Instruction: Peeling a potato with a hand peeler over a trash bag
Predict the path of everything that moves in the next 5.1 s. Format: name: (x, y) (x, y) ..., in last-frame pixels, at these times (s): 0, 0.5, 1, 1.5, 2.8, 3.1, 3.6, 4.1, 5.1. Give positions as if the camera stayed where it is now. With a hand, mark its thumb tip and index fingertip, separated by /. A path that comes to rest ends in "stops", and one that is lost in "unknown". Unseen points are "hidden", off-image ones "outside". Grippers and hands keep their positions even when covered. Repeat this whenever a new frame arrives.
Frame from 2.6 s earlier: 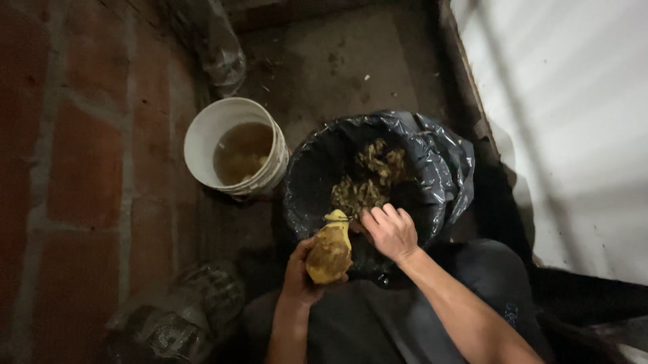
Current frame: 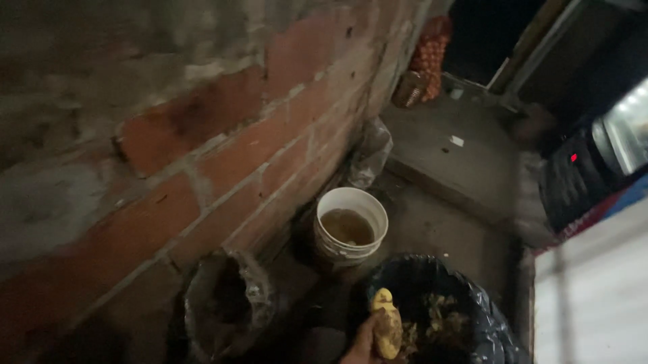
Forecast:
large half-peeled potato: (386, 324) (375, 322) (360, 315) (373, 326) outside outside outside outside outside
hand peeler: hidden (498, 359) outside outside outside outside outside outside outside
left hand: (381, 311)/(391, 315) (378, 313)/(384, 313) (364, 302)/(371, 307) (369, 321)/(376, 321) outside/(392, 359) outside/(395, 362) outside outside/(403, 362) (397, 344)/(400, 360)

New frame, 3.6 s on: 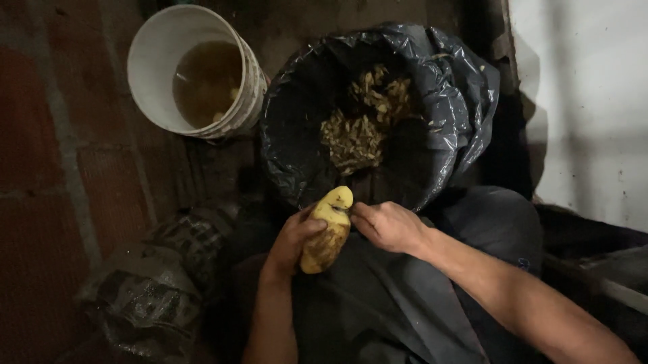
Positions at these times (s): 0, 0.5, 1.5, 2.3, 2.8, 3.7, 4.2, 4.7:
large half-peeled potato: (327, 231) (329, 222) (318, 221) (320, 233) (323, 220) (320, 205) (323, 208) (328, 209)
hand peeler: (350, 211) (360, 199) (362, 190) (358, 206) (366, 200) (355, 184) (348, 193) (353, 185)
left hand: (330, 224)/(332, 209) (331, 219)/(333, 201) (304, 206)/(326, 205) (306, 204)/(325, 214) (308, 210)/(321, 214) (333, 213)/(309, 184) (337, 214)/(315, 186) (341, 211)/(327, 192)
right hand: (357, 218)/(365, 221) (367, 204)/(369, 210) (366, 194)/(375, 203) (363, 207)/(372, 212) (365, 190)/(377, 216) (366, 197)/(370, 199) (353, 196)/(362, 199) (352, 199)/(358, 192)

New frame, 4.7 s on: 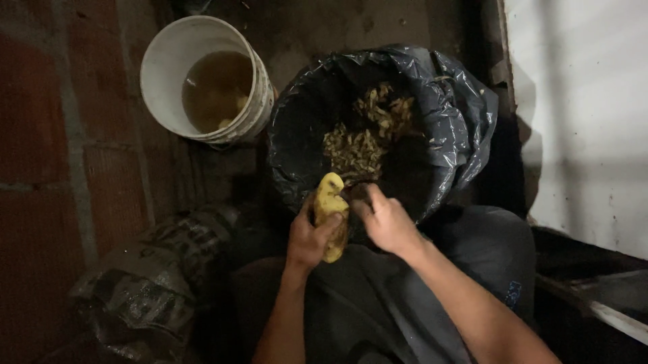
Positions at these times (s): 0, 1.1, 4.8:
large half-peeled potato: (331, 214) (223, 98) hidden
hand peeler: (356, 191) (371, 180) hidden
left hand: (344, 216)/(330, 197) (238, 109)/(216, 107) (201, 237)/(189, 235)
right hand: (356, 205)/(361, 199) (381, 192)/(390, 183) unknown

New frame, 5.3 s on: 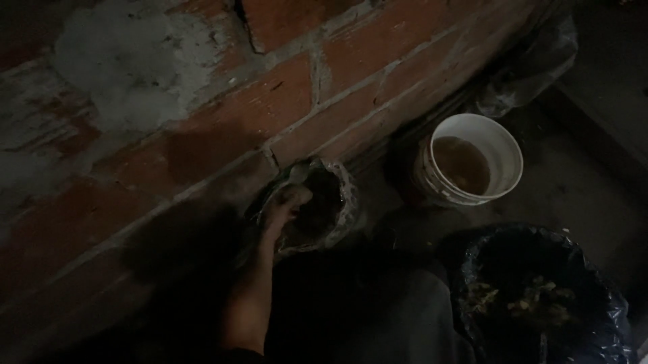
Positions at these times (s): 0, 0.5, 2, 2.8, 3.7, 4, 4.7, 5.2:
hand peeler: hidden (566, 358) (491, 351) (518, 342) (482, 339) (507, 342) (523, 347) (485, 342)
smaller potato: (297, 196) (352, 211) (494, 322) (474, 323) (487, 315) (493, 327) (482, 321) (480, 317)
left hand: (299, 193)/(286, 195) (339, 202)/(360, 197) (496, 294)/(492, 320) (485, 301)/(467, 311) (490, 288)/(493, 316) (498, 297)/(502, 326) (485, 295)/(493, 334) (480, 288)/(482, 321)

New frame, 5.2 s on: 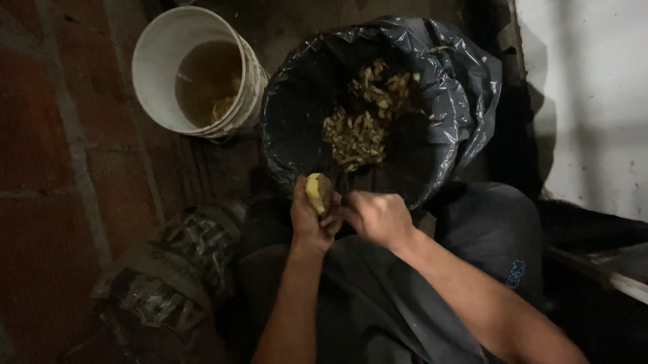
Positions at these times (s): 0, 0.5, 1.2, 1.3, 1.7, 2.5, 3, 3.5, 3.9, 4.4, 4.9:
hand peeler: (344, 200) (366, 176) (356, 173) (357, 180) (336, 213) (359, 186) (337, 201) (356, 196) (360, 189) (350, 196) (342, 210)
left hand: (296, 176)/(324, 194) (302, 174)/(327, 195) (295, 183)/(332, 200) (287, 180)/(325, 195) (293, 179)/(311, 183) (284, 184)/(326, 191) (291, 177)/(315, 188) (305, 180)/(325, 192) (305, 182)/(314, 188) (304, 183)/(312, 183) (291, 176)/(317, 188)
right hand: (349, 206)/(357, 201) (364, 181)/(377, 187) (358, 182)/(369, 184) (360, 188)/(368, 193) (340, 222)/(351, 217) (362, 192)/(367, 196) (343, 209)/(355, 206) (354, 203)/(366, 202) (358, 195)/(370, 198) (357, 198)/(368, 199) (347, 216)/(358, 213)

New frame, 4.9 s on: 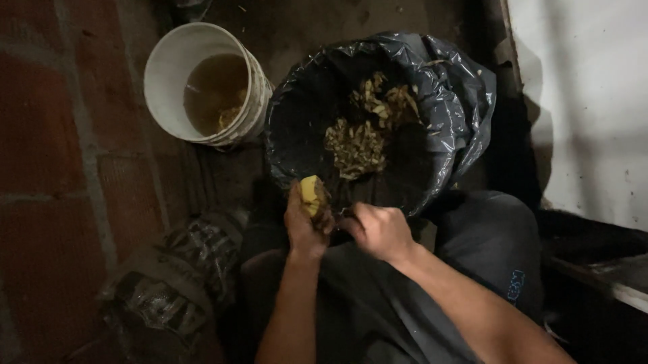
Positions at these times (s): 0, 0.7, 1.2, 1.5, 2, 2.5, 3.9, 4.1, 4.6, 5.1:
hand peeler: (342, 213) (354, 196) (346, 208) (356, 198) (353, 202) (346, 204) (335, 215) (358, 186) (336, 221) (346, 218)
smaller potato: (314, 197) (321, 204) (318, 198) (323, 204) (325, 212) (321, 204) (318, 203) (321, 213) (318, 205) (317, 201)
left hand: (292, 179)/(318, 191) (302, 186)/(322, 195) (298, 182)/(321, 197) (304, 184)/(329, 205) (306, 187)/(324, 199) (298, 187)/(335, 199) (292, 185)/(328, 200) (292, 192)/(333, 206) (296, 186)/(319, 191) (289, 189)/(325, 204)
right hand: (348, 219)/(358, 216) (354, 205)/(369, 204) (351, 212)/(360, 210) (354, 206)/(364, 204) (360, 204)/(366, 207) (352, 211)/(362, 208) (340, 223)/(352, 220) (359, 193)/(372, 196) (338, 229)/(355, 227) (349, 225)/(362, 223)

